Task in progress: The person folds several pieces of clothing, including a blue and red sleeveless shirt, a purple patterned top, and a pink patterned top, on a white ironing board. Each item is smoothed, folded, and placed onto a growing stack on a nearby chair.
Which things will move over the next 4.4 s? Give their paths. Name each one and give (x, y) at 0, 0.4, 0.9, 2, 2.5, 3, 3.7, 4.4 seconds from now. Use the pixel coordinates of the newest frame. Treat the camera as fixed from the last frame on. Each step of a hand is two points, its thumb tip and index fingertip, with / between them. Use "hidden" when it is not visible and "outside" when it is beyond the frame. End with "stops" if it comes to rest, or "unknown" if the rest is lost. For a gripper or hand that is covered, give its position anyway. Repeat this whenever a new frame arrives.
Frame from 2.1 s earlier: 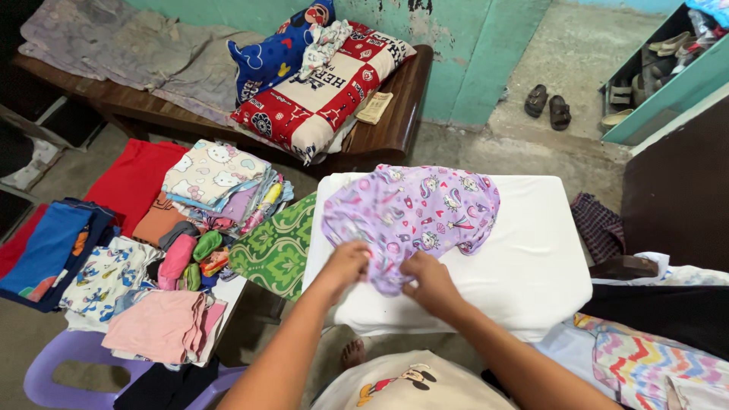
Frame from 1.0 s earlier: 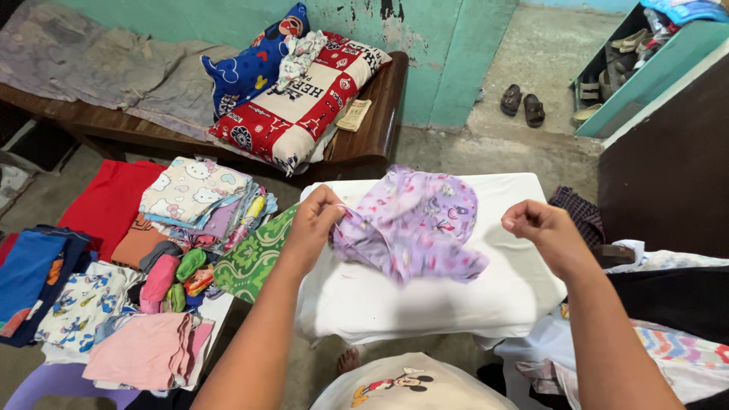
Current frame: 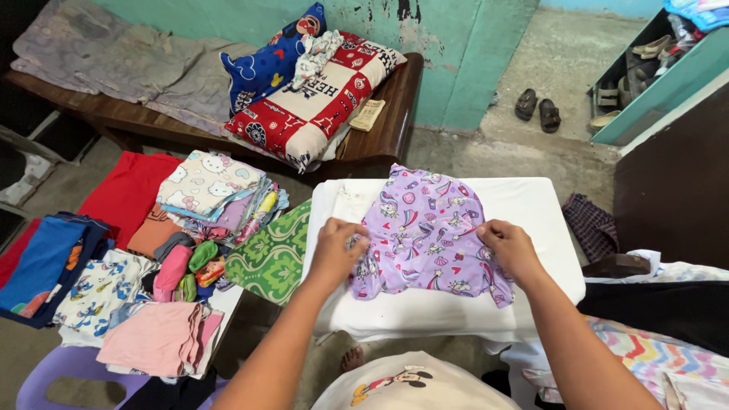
purple unicorn-patterned top: (427, 236) (427, 231) (423, 225) (393, 200) (381, 219) (381, 220) (377, 219) (377, 203)
left hand: (369, 244)/(369, 235) (405, 258)/(398, 248) (391, 233)/(387, 229) (373, 223)/(344, 178) (360, 250)/(362, 250) (366, 246)/(370, 245) (352, 241)/(350, 243) (328, 209)/(328, 200)
right hand: (478, 230)/(478, 233) (455, 263)/(456, 247) (457, 269)/(454, 236) (465, 203)/(467, 196) (475, 243)/(476, 247) (477, 221)/(476, 225) (458, 222)/(464, 207) (459, 219)/(453, 215)

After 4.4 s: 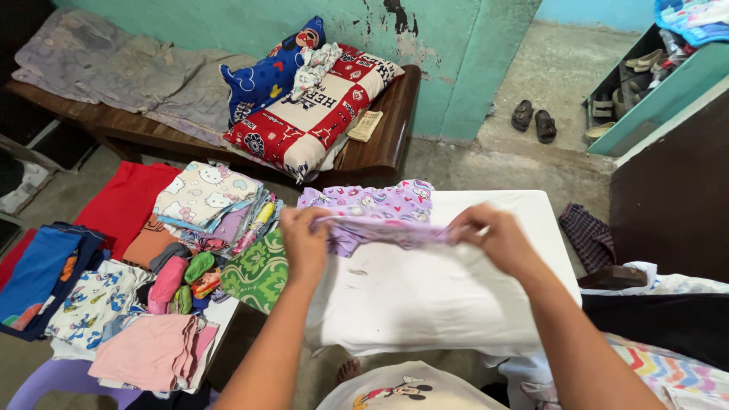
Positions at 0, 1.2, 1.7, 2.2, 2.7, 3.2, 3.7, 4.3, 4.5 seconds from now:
purple unicorn-patterned top: (374, 216) (409, 204) (384, 234) (377, 232) (393, 243) (393, 245) (406, 217) (435, 101) (441, 116)
left hand: (325, 222)/(325, 213) (368, 185)/(377, 179) (315, 250)/(323, 242) (310, 238)/(335, 231) (308, 251)/(325, 246) (312, 253)/(324, 248) (314, 201)/(332, 197) (332, 57)/(331, 38) (321, 89)/(321, 69)
right hand: (456, 234)/(450, 229) (529, 170)/(538, 179) (469, 228)/(472, 231) (467, 207)/(469, 208) (502, 233)/(498, 236) (475, 262)/(488, 263) (544, 203)/(533, 207) (565, 111)/(572, 104) (579, 153)/(589, 152)

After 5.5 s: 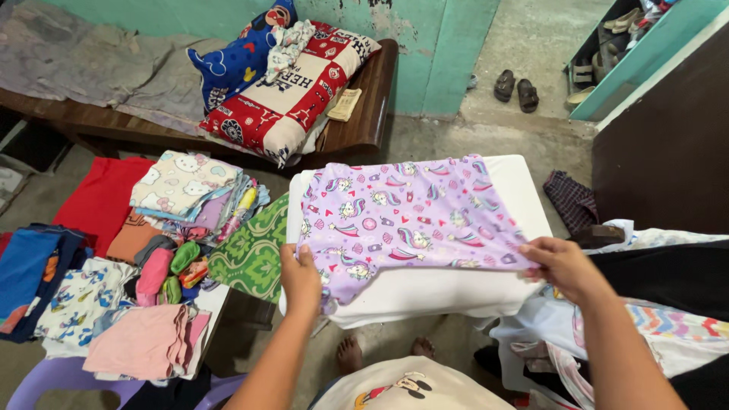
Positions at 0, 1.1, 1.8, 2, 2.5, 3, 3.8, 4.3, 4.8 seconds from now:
purple unicorn-patterned top: (408, 219) (409, 242) (417, 242) (414, 244) (417, 243) (420, 236) (423, 235) (429, 238) (411, 226)
left hand: (305, 247)/(301, 250) (312, 280)/(293, 280) (324, 220)/(313, 214) (373, 200)/(369, 194) (385, 170)/(378, 162) (349, 168)/(341, 157) (354, 212)/(343, 200) (380, 194)/(360, 176) (343, 186)/(342, 178)
right hand: (523, 248)/(523, 256) (514, 283)/(528, 274) (493, 203)/(512, 205) (473, 179)/(492, 173) (492, 154)/(489, 161) (496, 143)/(499, 133) (398, 164)/(394, 157) (386, 164)/(383, 138) (386, 117)/(394, 119)

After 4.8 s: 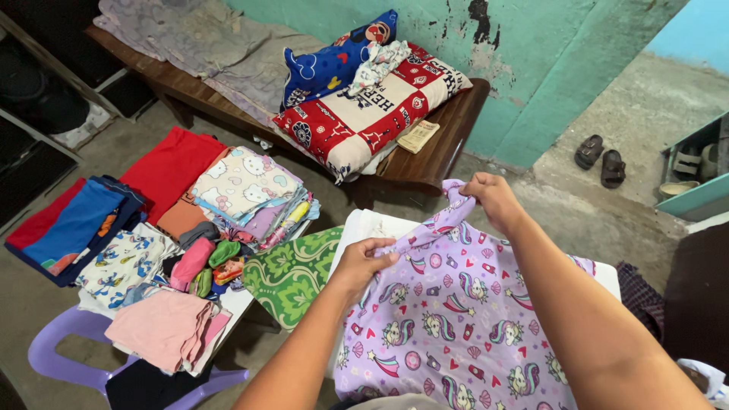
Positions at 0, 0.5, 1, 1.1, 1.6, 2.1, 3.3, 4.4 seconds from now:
purple unicorn-patterned top: (456, 313) (439, 301) (448, 307) (466, 314) (460, 326) (460, 326) (463, 329) (454, 320)
left hand: (395, 258)/(396, 246) (380, 252)/(378, 239) (378, 244)/(375, 229) (398, 247)/(400, 233) (402, 255)/(388, 223) (398, 324)/(380, 285) outside/(410, 398) (367, 395)/(373, 376)
right hand: (462, 189)/(470, 194) (424, 164)/(429, 157) (418, 186)/(421, 172) (414, 211)/(417, 199) (541, 273)/(569, 254) (497, 350)/(515, 316) outside outside

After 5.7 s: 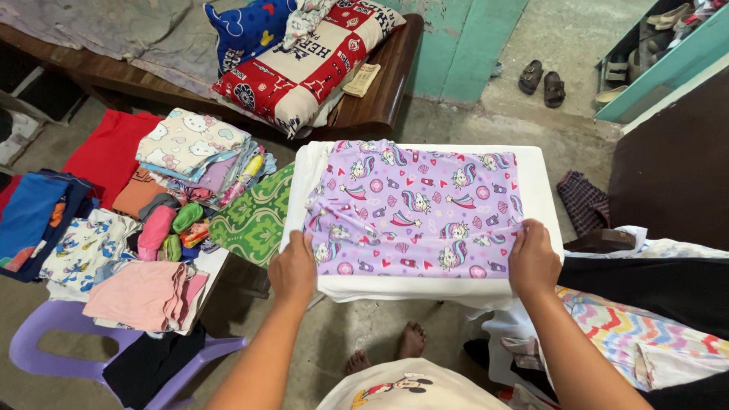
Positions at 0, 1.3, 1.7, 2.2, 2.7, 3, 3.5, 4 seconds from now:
purple unicorn-patterned top: (416, 212) (417, 209) (411, 205) (418, 202) (414, 211) (423, 212) (417, 218) (417, 230)
left hand: (310, 235)/(301, 240) (324, 208)/(318, 194) (326, 210)/(313, 203) (348, 194)/(350, 176) (352, 154)/(334, 147) (353, 142)/(342, 141) (332, 171)/(328, 177) (333, 199)/(325, 184)
right hand: (519, 230)/(526, 222) (369, 219)/(365, 201) (362, 211)/(380, 208) (385, 198)/(392, 176) (480, 175)/(499, 154) (492, 167)/(509, 156) (517, 197)/(516, 182) (500, 208)/(505, 202)

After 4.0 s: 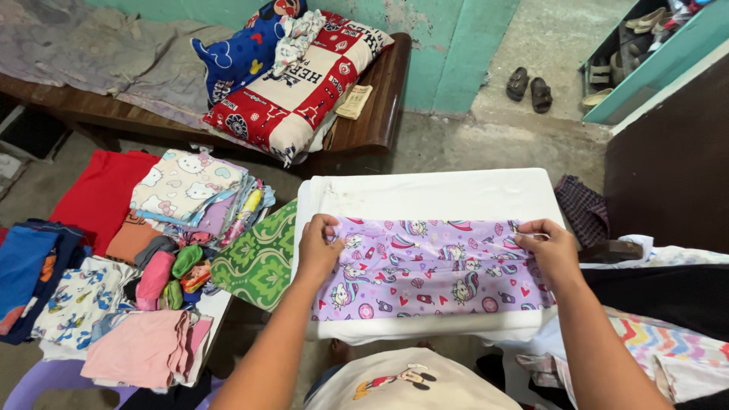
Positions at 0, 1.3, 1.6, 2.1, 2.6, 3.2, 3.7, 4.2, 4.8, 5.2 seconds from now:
purple unicorn-patterned top: (433, 269) (424, 267) (397, 267) (375, 271) (375, 270) (367, 266) (315, 295) (250, 382) (149, 389) (130, 339)
left hand: (342, 242)/(333, 227) (401, 279)/(389, 242) (347, 237)/(362, 229) (334, 259)/(325, 232) (373, 271)/(364, 238) (355, 261)/(352, 242) (312, 276)/(322, 259) (200, 355)/(241, 356) (108, 400)/(132, 360) (93, 349)/(102, 319)
right hand: (516, 240)/(521, 233) (506, 249)/(527, 256) (439, 240)/(440, 236) (419, 240)/(419, 227) (395, 273)/(405, 238) (403, 262)/(422, 251) (317, 311)/(307, 289) (315, 393)/(298, 374) (173, 392)/(176, 365) (157, 354)/(168, 332)

